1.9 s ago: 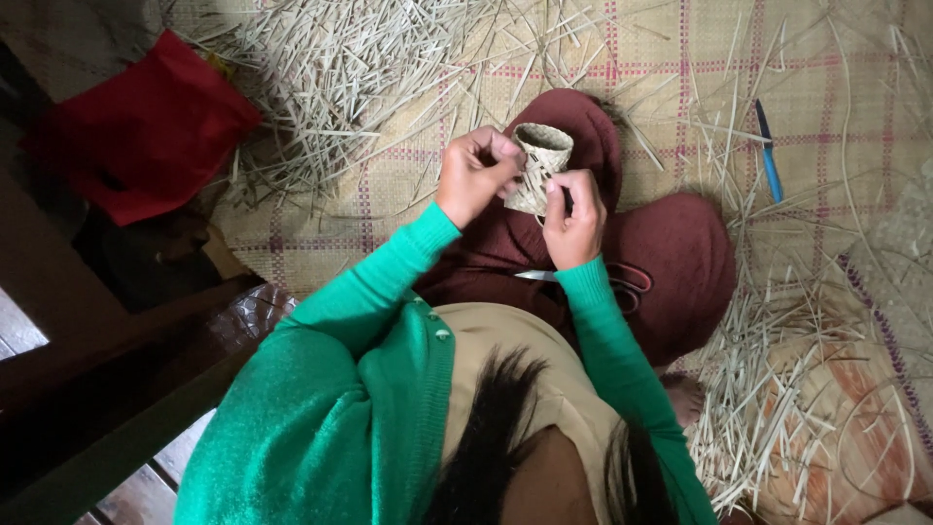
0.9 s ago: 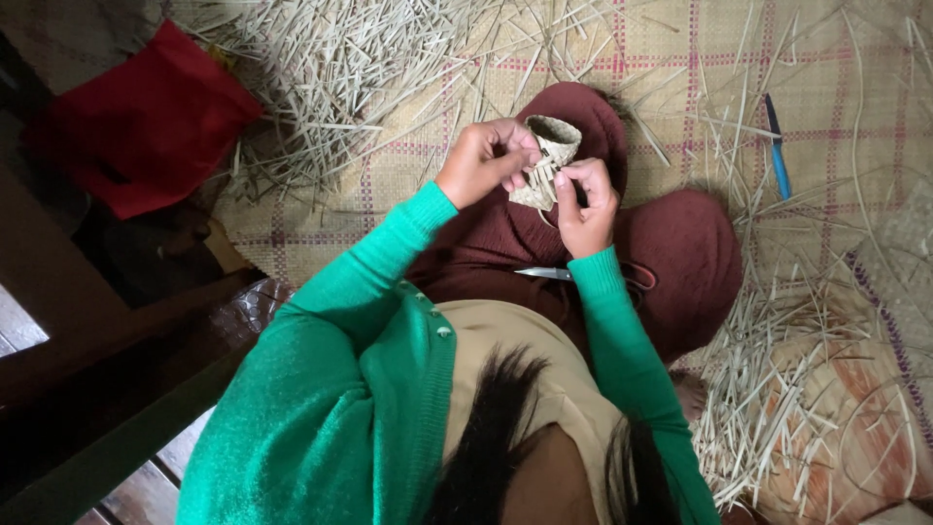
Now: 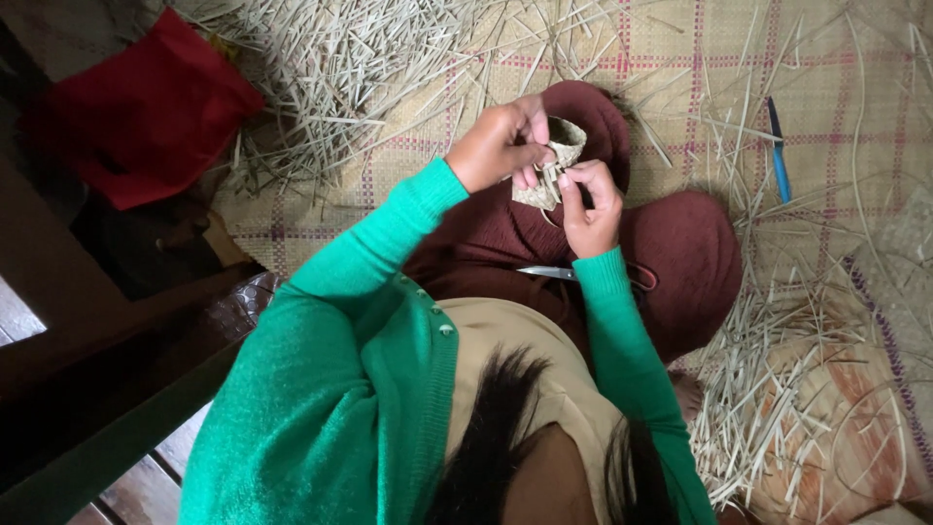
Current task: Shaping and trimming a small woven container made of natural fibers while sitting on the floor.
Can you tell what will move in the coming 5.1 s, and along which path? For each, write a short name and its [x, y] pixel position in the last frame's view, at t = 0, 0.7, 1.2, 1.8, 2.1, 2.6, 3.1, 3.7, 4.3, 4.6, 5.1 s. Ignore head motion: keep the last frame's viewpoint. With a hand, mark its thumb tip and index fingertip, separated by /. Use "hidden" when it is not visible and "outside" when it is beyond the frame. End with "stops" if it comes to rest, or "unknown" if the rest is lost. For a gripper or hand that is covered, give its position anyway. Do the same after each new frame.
black-handled awl: hidden hidden hidden hidden hidden hidden [595, 194] [576, 196] [585, 187] [585, 184] [573, 170]
left hand: [548, 157]/[540, 143] [541, 160]/[552, 141] [530, 158]/[544, 148] [537, 159]/[539, 154] [549, 185]/[548, 158] [544, 151]/[543, 159] [541, 148]/[541, 156] [533, 164]/[534, 170] [532, 159]/[534, 166] [539, 166]/[543, 172] [534, 149]/[534, 159]
right hand: [563, 181]/[566, 179] [572, 188]/[567, 173] [568, 194]/[560, 174] [575, 202]/[555, 169] [575, 204]/[555, 172] [578, 206]/[556, 171] [563, 187]/[565, 183] [549, 187]/[550, 186] [558, 187]/[558, 187] [556, 182]/[557, 182] [559, 171]/[556, 175]

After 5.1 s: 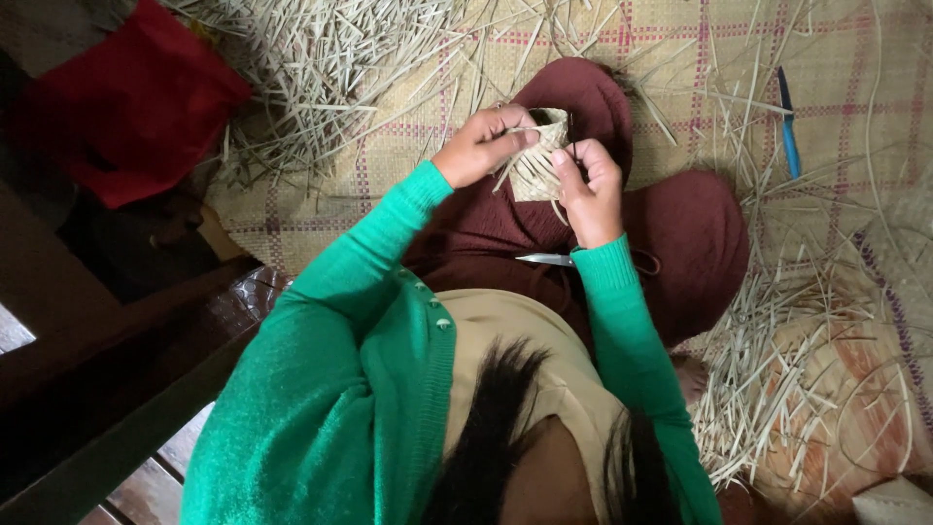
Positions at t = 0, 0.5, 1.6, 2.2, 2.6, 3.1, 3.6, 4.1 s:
black-handled awl: [574, 155] [579, 162] [583, 171] [565, 152] [594, 162] [560, 159] [593, 163] [617, 172]
left hand: [534, 134]/[533, 144] [540, 146]/[529, 153] [533, 153]/[527, 153] [540, 145]/[537, 148] [531, 125]/[532, 136] [547, 139]/[546, 149] [539, 142]/[544, 151] [534, 144]/[532, 147]
right hand: [560, 156]/[557, 160] [559, 161]/[558, 169] [563, 167]/[568, 168] [549, 161]/[556, 159] [570, 154]/[573, 146] [566, 151]/[561, 150] [573, 153]/[570, 155] [599, 157]/[603, 149]

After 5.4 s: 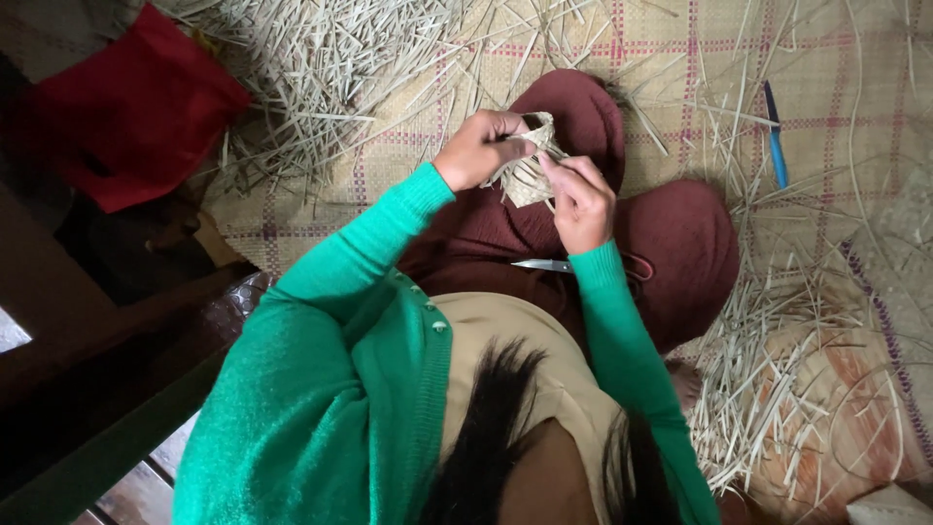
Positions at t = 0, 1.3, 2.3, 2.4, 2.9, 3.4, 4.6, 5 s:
left hand: [526, 149]/[527, 155] [534, 169]/[540, 167] [512, 135]/[518, 134] [515, 134]/[520, 133] [530, 147]/[528, 144] [531, 147]/[532, 143] [530, 141]/[536, 135] [538, 150]/[537, 140]
right hand: [551, 173]/[536, 160] [559, 170]/[549, 165] [557, 168]/[548, 159] [556, 169]/[549, 160] [562, 169]/[554, 160] [564, 168]/[557, 160] [564, 168]/[559, 160] [560, 175]/[561, 167]

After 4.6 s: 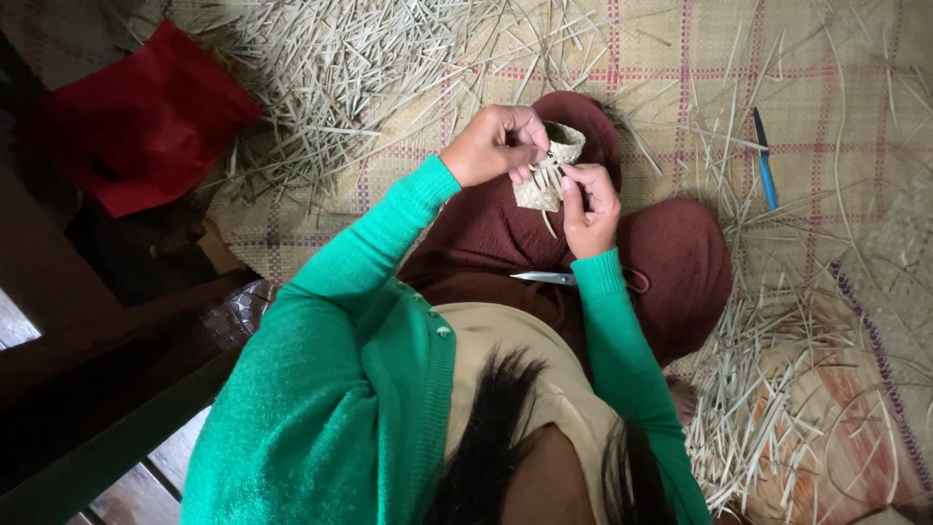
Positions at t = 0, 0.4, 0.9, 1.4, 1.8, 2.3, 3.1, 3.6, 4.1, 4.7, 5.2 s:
small woven fiber container: [547, 166] [546, 170] [552, 168] [552, 165] [551, 162] [559, 160] [555, 162] [551, 160] [581, 124] [561, 101] [564, 69]
blue-handled knife: [764, 159] [764, 159] [764, 159] [764, 159] [764, 159] [764, 159] [764, 159] [764, 159] [764, 159] [751, 174] [746, 127]
left hand: [535, 152]/[541, 147] [542, 160]/[542, 151] [549, 186]/[549, 147] [544, 157]/[556, 116] [536, 158]/[544, 142] [549, 156]/[540, 147] [544, 144]/[554, 119] [546, 150]/[552, 125] [563, 96]/[554, 71] [557, 66]/[567, 49] [552, 40]/[560, 13]
right hand: [567, 179]/[562, 171] [563, 185]/[564, 178] [569, 178]/[557, 171] [574, 182]/[560, 165] [573, 184]/[557, 170] [576, 185]/[564, 166] [574, 186]/[561, 167] [576, 190]/[564, 163] [617, 143]/[612, 130] [747, 193]/[741, 213] [718, 138]/[728, 135]

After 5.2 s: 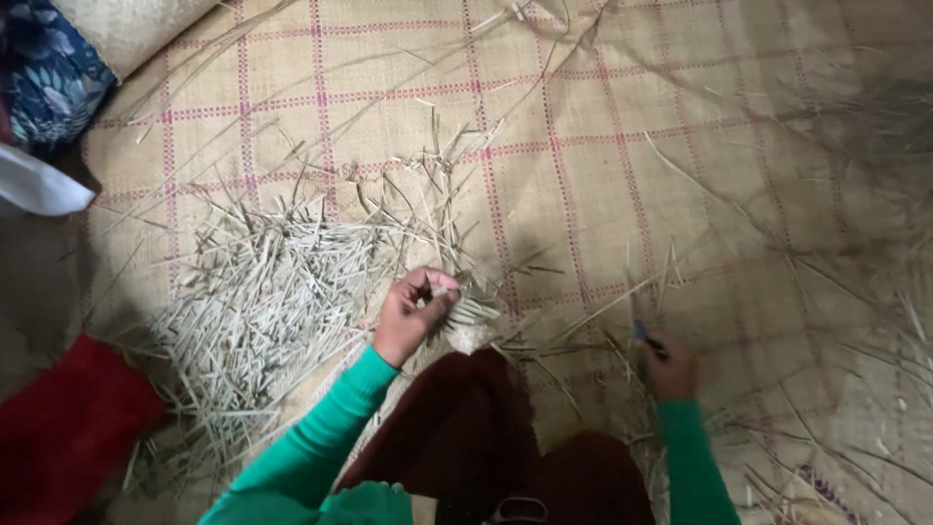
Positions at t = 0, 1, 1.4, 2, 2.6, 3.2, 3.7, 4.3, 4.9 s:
small woven fiber container: [468, 318] [447, 301] [470, 300] [488, 335] stops
blue-handled knife: [641, 332] outside outside hidden hidden hidden hidden hidden hidden
black-handled awl: [656, 347] hidden hidden [524, 335] [521, 343] stops
left hand: [455, 302]/[456, 286] [432, 287]/[431, 279] [457, 278]/[456, 266] [484, 322]/[498, 315] [489, 344]/[496, 333] [501, 345]/[502, 329] [491, 339]/[497, 325] [487, 343]/[487, 340] [483, 338]/[483, 338]
right hand: [641, 341]/[651, 337] [469, 253]/[462, 237] [564, 300]/[563, 283] [500, 343]/[505, 334] [509, 345]/[506, 344] [510, 344]/[508, 340] [518, 347]/[515, 345] stops

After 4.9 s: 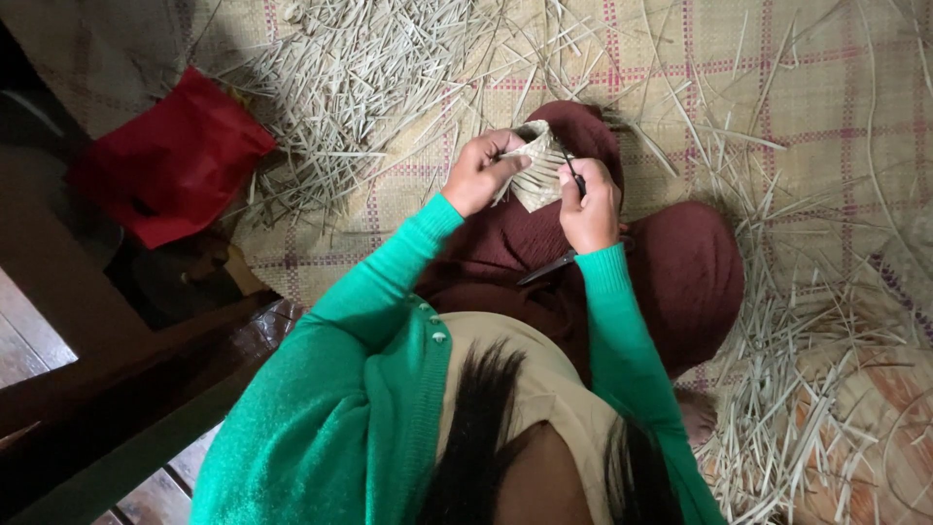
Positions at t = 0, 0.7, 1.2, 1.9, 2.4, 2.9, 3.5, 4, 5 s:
left hand: [525, 164]/[525, 163] [528, 155]/[527, 150] [532, 157]/[525, 161] [531, 157]/[522, 156] [536, 161]/[530, 147] [522, 153]/[529, 162] [542, 162]/[534, 166] [540, 149]/[536, 159] [527, 158]/[525, 165]
right hand: [566, 177]/[562, 170] [567, 185]/[548, 168] [565, 185]/[544, 165] [563, 178]/[538, 166] [585, 181]/[563, 175] [570, 187]/[548, 169] [565, 180]/[545, 169] [563, 181]/[548, 167] [560, 178]/[555, 171]

